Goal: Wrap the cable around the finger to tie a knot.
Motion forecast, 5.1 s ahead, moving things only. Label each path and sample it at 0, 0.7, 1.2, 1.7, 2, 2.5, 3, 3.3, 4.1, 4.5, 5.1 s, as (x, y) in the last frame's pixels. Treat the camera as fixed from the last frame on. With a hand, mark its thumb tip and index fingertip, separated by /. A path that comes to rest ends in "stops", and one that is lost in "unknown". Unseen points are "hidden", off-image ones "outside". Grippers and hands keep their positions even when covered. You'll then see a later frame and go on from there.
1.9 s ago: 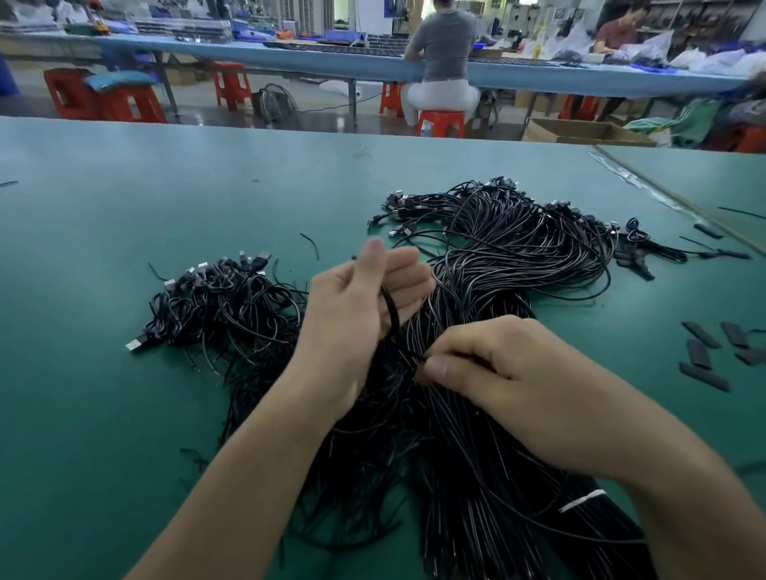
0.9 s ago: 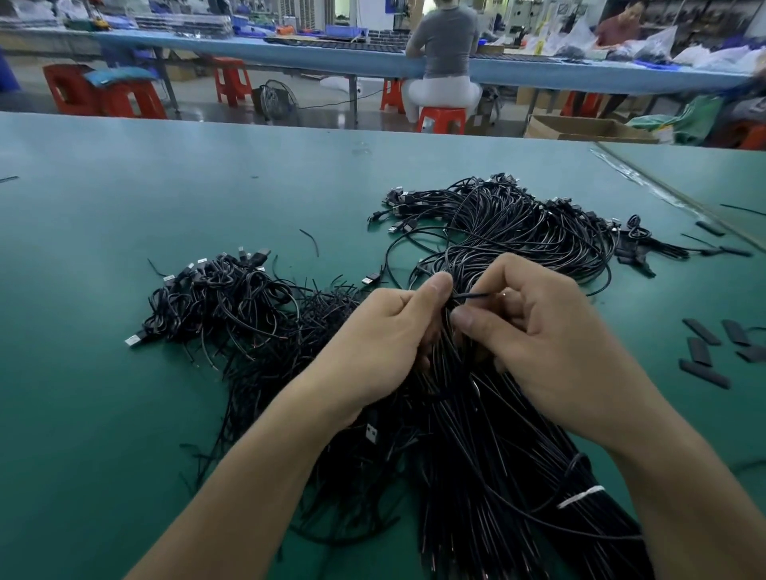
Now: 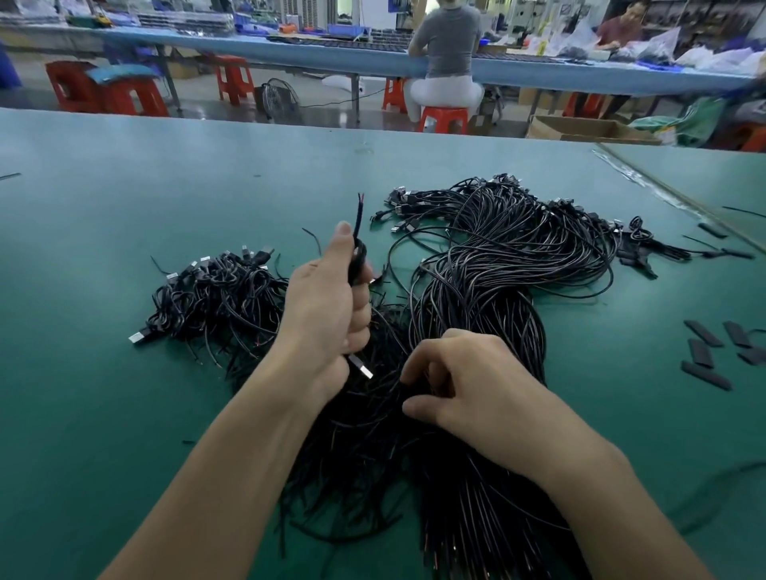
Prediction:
black USB cable: (357, 273) (358, 291) (374, 291) (430, 308) (426, 298) (430, 325) (439, 351) (438, 347) (471, 280) (485, 292) (475, 269)
black twist tie: hidden (380, 394) (493, 288) (449, 294) (437, 299) (431, 317) hidden hidden (478, 292) (505, 295) (479, 283)
left hand: (345, 223)/(373, 275) (353, 214)/(359, 289) (379, 207)/(372, 278) (445, 272)/(443, 312) (433, 230)/(480, 278) (435, 233)/(432, 338) (489, 409)/(479, 385) (486, 387)/(476, 375) (473, 294)/(485, 277) (487, 300)/(508, 279) (488, 299)/(439, 270)
right hand: (395, 397)/(398, 375) (391, 384)/(382, 377) (503, 275)/(503, 290) (454, 303)/(444, 299) (446, 307)/(432, 302) (439, 317)/(434, 325) (438, 340)/(423, 341) (440, 336)/(419, 329) (479, 279)/(508, 285) (485, 289)/(519, 279) (484, 273)/(529, 273)

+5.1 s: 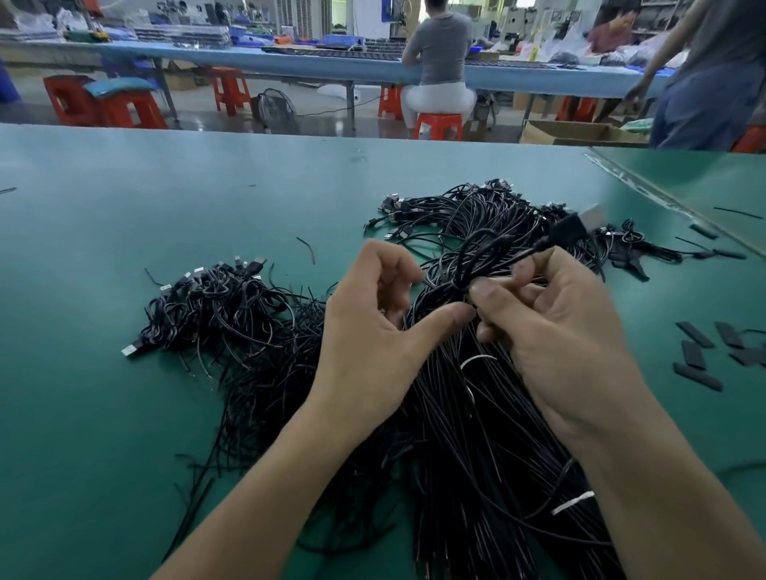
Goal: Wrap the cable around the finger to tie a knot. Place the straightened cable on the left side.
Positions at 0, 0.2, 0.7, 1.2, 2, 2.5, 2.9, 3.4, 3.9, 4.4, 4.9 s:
black USB cable: (461, 277) (457, 289) (445, 304) (453, 301) (446, 306) (450, 298) (451, 303) (457, 322) (461, 284) (439, 319) (449, 312)
black twist tie: (464, 291) (453, 293) (450, 308) (447, 309) (444, 309) hidden hidden hidden hidden hidden hidden
left hand: (474, 306)/(424, 279) (470, 310)/(437, 303) (413, 249)/(448, 268) (486, 312)/(462, 339) (437, 321)/(451, 303) (455, 289)/(469, 266) (471, 303)/(454, 217) (468, 313)/(472, 301) (491, 323)/(462, 308) (430, 310)/(455, 269) (462, 323)/(467, 248)
right hand: (470, 280)/(513, 280) (459, 291)/(498, 286) (451, 309)/(489, 307) (464, 289)/(513, 296) (440, 312)/(477, 317) (454, 293)/(491, 296) (457, 292)/(511, 291) (467, 296)/(517, 292) (473, 282)/(522, 286) (444, 304)/(491, 302) (458, 303)/(513, 303)

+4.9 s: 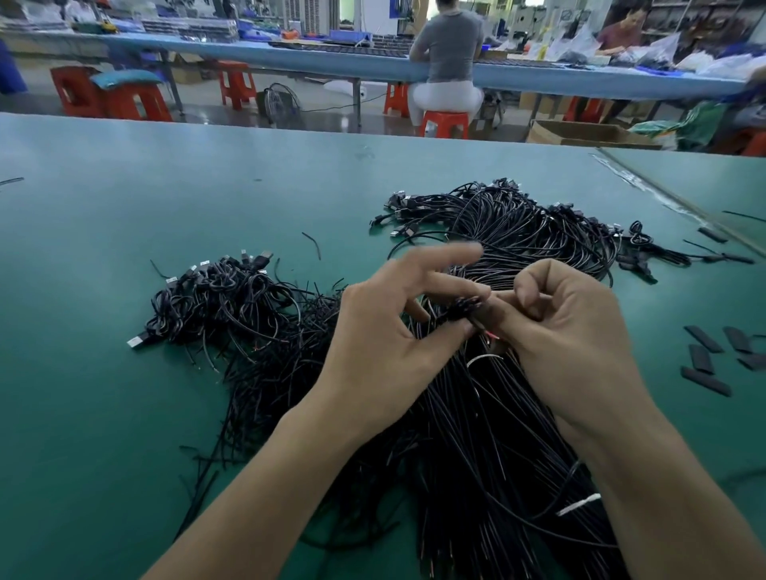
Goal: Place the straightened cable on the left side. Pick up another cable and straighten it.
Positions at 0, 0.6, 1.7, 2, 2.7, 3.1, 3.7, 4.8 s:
black USB cable: (458, 310) (362, 280) hidden hidden hidden hidden hidden hidden
black USB cable: hidden hidden (382, 378) (393, 328) (495, 397) (513, 388) (475, 386) (451, 322)
left hand: (472, 321)/(479, 245) (362, 268)/(367, 260) (411, 336)/(446, 277) (342, 230)/(380, 286) (535, 344)/(481, 390) (550, 377)/(489, 372) (492, 413)/(459, 275) (457, 306)/(428, 327)
right hand: (467, 301)/(524, 302) (455, 295)/(471, 276) (379, 425)/(409, 418) (442, 390)/(461, 381) (463, 347)/(437, 338) unknown

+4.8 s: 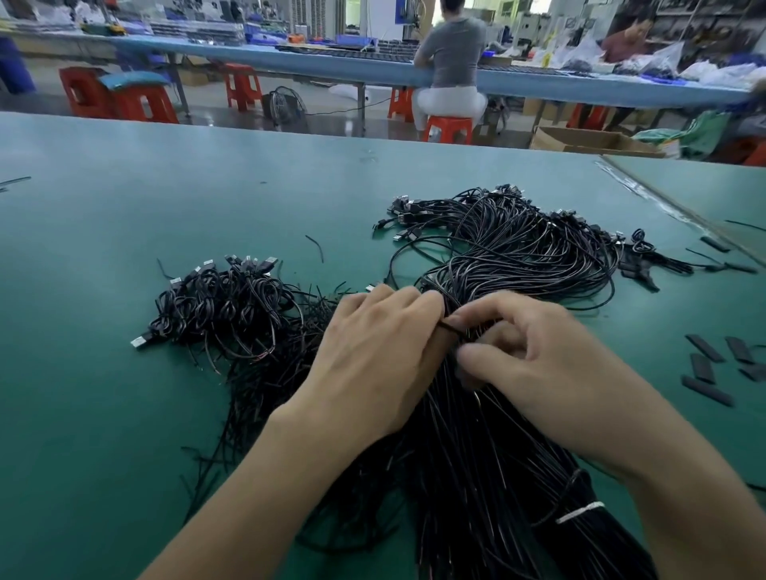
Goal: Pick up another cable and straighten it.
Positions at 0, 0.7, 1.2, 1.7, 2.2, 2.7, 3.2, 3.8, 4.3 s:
black USB cable: (452, 328) (450, 270) (486, 320) (389, 325) (430, 342) (396, 320) (392, 325) (427, 357) (407, 370)
left hand: (459, 312)/(429, 332) (431, 261)/(409, 289) (539, 334)/(549, 417) (398, 259)/(435, 277) (460, 278)/(462, 371) (398, 260)/(433, 275) (421, 242)/(452, 290) (450, 293)/(468, 362) (457, 293)/(412, 350)
right hand: (452, 348)/(443, 323) (511, 291)/(526, 347) (486, 287)/(489, 324) (412, 373)/(417, 399) (458, 295)/(469, 308) (418, 354)/(420, 375) (437, 320)/(434, 340) (446, 333)/(458, 346) (463, 332)/(476, 332)

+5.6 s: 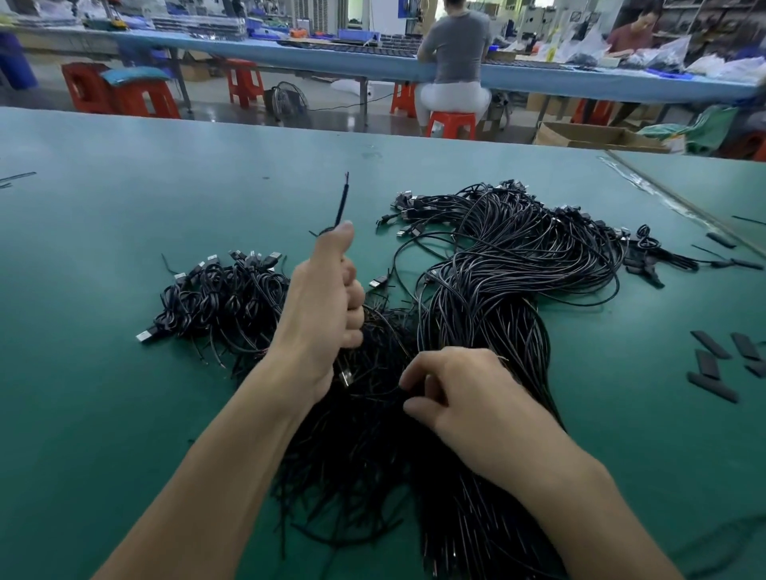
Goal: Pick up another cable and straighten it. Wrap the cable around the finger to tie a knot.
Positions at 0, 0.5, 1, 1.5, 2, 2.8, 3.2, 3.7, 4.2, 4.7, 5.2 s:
black USB cable: (341, 275) (332, 240) (346, 240) (457, 271) (433, 269) (444, 344) (437, 353) (443, 350) (441, 329) (488, 293) (471, 276)
black twist tie: hidden hidden (389, 390) (492, 261) (388, 256) (448, 313) (451, 311) (456, 309) (460, 308) (513, 286) (479, 288)
left hand: (348, 225)/(337, 282) (349, 216)/(357, 270) (362, 219)/(360, 279) (449, 267)/(451, 323) (432, 259)/(450, 263) (526, 367)/(495, 385) (467, 389)/(456, 372) (471, 384)/(457, 371) (461, 334)/(466, 321) (475, 294)/(493, 268) (493, 319)/(458, 293)
right hand: (401, 393)/(394, 376) (391, 375)/(384, 373) (388, 380)/(380, 375) (514, 257)/(522, 250) (442, 287)/(438, 282) (450, 353)/(444, 343) (441, 342)/(427, 346) (445, 338)/(451, 340) (463, 300)/(479, 282) (489, 284)/(533, 273) (481, 286)/(540, 280)

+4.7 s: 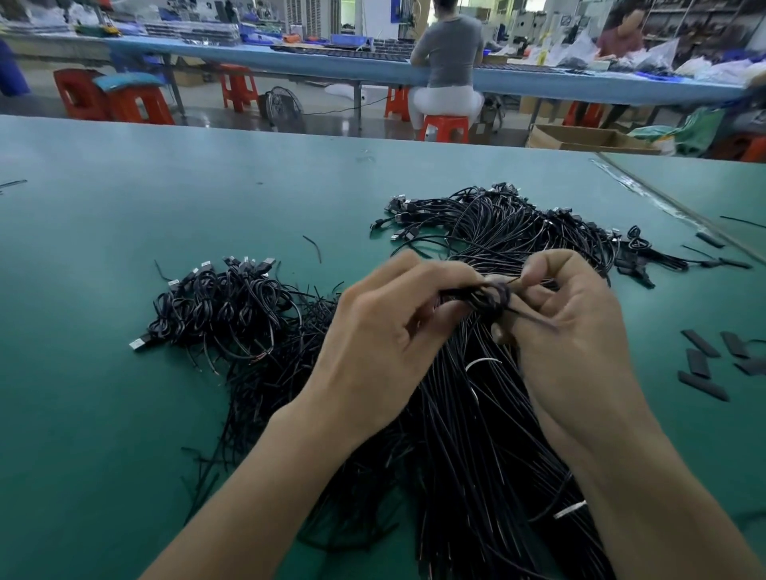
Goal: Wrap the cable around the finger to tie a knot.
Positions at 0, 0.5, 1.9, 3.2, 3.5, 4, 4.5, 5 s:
black USB cable: (479, 297) (460, 281) (440, 304) (444, 294) (441, 288) (244, 273) (247, 298) (247, 298)
black twist tie: (503, 289) (470, 293) (447, 310) (476, 300) (459, 292) hidden hidden hidden
left hand: (466, 298)/(483, 272) (484, 322)/(449, 298) (402, 294)/(466, 264) (476, 292)/(483, 280) (448, 301)/(459, 280) (258, 317)/(258, 300) (381, 317)/(415, 286) (332, 228)/(371, 259)
right hand: (480, 288)/(522, 277) (472, 290)/(528, 284) (443, 314)/(496, 312) (447, 311)/(494, 315) (454, 291)/(485, 283) (464, 322)/(459, 322) (437, 364)/(448, 368) (448, 474)/(456, 453)

